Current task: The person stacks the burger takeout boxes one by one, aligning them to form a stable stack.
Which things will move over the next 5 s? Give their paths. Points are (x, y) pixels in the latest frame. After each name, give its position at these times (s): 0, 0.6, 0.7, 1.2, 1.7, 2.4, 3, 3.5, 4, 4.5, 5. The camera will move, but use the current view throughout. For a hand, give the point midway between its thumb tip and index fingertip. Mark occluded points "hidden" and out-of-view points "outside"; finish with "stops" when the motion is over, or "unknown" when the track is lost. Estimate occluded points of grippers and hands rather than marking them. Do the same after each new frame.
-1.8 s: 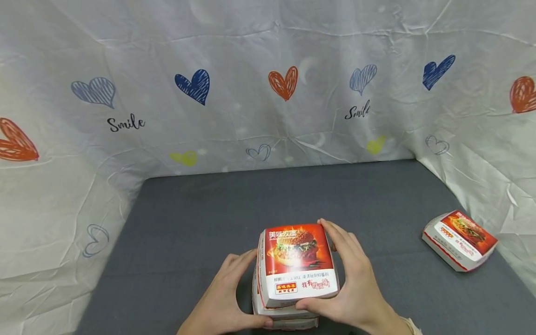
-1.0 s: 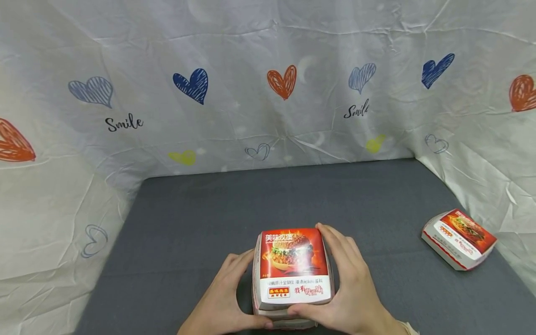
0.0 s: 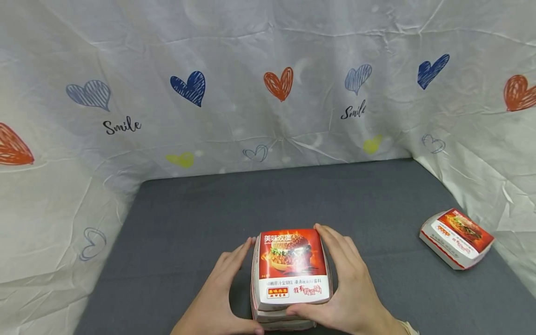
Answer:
left hand: (245, 277) (251, 268) (253, 268) stops
right hand: (283, 262) (282, 262) (282, 262) (281, 261) (288, 262) (348, 215) (381, 203) (412, 203) (440, 213) (449, 220) (454, 227)

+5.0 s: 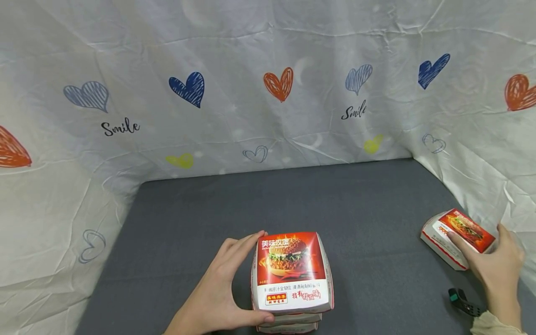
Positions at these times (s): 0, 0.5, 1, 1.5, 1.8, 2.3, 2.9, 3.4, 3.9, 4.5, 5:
red and white burger box: (458, 238) (458, 238) (458, 239) (458, 239) (459, 238) (459, 232) (453, 225) (438, 214) (420, 204) (410, 198) (396, 197)
right hand: (455, 227) (454, 233) (449, 235) (448, 236) (450, 234) (453, 228) (444, 222) (430, 211) (415, 204) (405, 199) (392, 197)

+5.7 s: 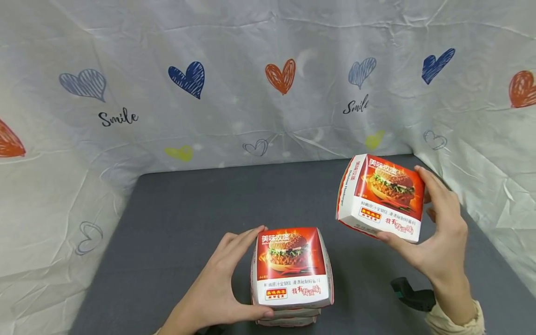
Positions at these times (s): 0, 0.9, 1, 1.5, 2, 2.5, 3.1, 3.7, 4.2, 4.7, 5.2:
red and white burger box: (381, 198) (352, 208) (348, 210) (335, 217) (324, 223) (314, 231) (302, 242) (297, 250) (296, 252) (298, 250) (296, 247)
right hand: (381, 198) (353, 208) (349, 210) (336, 216) (325, 222) (315, 226) (302, 235) (294, 241) stops

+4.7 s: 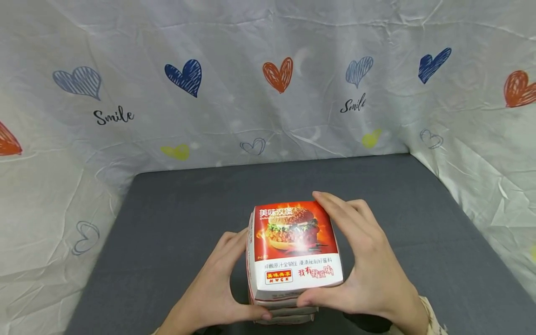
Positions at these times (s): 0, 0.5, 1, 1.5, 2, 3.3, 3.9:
right hand: (286, 242) (288, 241) (288, 236) (291, 244) (293, 240) (287, 254) (290, 249)

